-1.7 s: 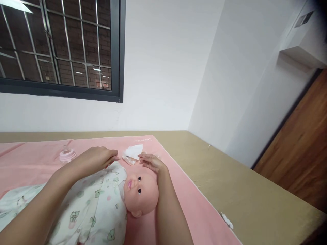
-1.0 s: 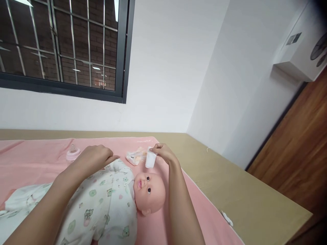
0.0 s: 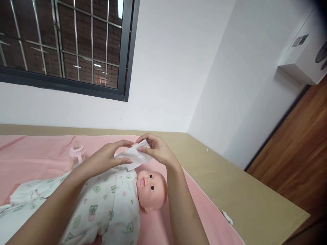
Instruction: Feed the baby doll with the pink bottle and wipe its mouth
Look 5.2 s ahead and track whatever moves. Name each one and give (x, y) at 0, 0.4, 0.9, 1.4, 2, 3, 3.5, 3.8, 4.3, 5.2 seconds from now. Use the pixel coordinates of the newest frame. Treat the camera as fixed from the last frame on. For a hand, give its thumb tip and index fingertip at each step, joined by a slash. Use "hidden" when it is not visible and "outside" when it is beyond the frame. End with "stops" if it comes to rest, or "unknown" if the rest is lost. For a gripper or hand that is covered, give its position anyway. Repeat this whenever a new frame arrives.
white tissue: (135, 156) (133, 164) (131, 187) (134, 193) (132, 190) (136, 181) (136, 180) (138, 186) (138, 184) (133, 193)
left hand: (134, 159)/(134, 146) (133, 157)/(134, 157) (140, 177)/(134, 175) (140, 184)/(134, 183) (136, 179)/(132, 180) (136, 171)/(143, 173) (131, 172)/(144, 175) (135, 178)/(146, 189) (140, 174)/(144, 180) (135, 182)/(140, 184)
right hand: (137, 149)/(137, 143) (142, 144)/(140, 137) (152, 149)/(149, 147) (151, 155)/(149, 154) stops

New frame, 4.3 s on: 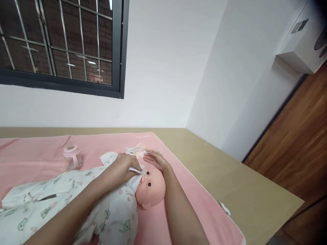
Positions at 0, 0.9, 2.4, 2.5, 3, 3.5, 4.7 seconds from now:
white tissue: (134, 181) (129, 191) (132, 179) (132, 178) (133, 188) (134, 185) (125, 158)
left hand: (137, 172)/(141, 177) (130, 179)/(136, 182) (133, 168)/(138, 170) (133, 167)/(138, 169) (135, 175)/(142, 177) (137, 172)/(142, 175) (126, 151)/(129, 153)
right hand: (148, 151)/(147, 151) (148, 151)/(146, 151) (148, 152)/(146, 151) (148, 152)/(146, 151) (148, 151)/(146, 151) (148, 152)/(147, 151) (131, 152)/(121, 144)

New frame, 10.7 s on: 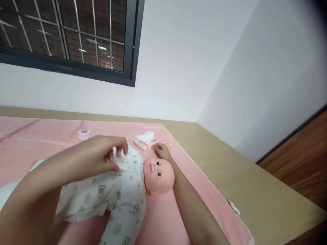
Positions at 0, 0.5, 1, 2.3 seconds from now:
pink baby bottle: (85, 133) (85, 133) (85, 139) (134, 143)
clear bottle cap: (84, 127) (84, 127) (83, 126) (150, 125)
left hand: (118, 164)/(121, 158) (78, 120)/(67, 128) (82, 141)/(82, 130) (134, 148)/(143, 135)
right hand: (155, 148)/(153, 147) (166, 143)/(162, 142) (167, 147)/(172, 140) (145, 132)/(149, 115)

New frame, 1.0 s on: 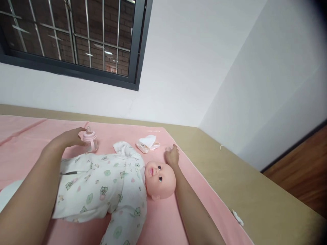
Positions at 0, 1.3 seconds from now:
pink baby bottle: (90, 140) (138, 146)
clear bottle cap: (89, 128) (154, 130)
left hand: (86, 142)/(87, 131) (137, 151)/(145, 138)
right hand: (168, 151)/(173, 144) (148, 136)/(153, 120)

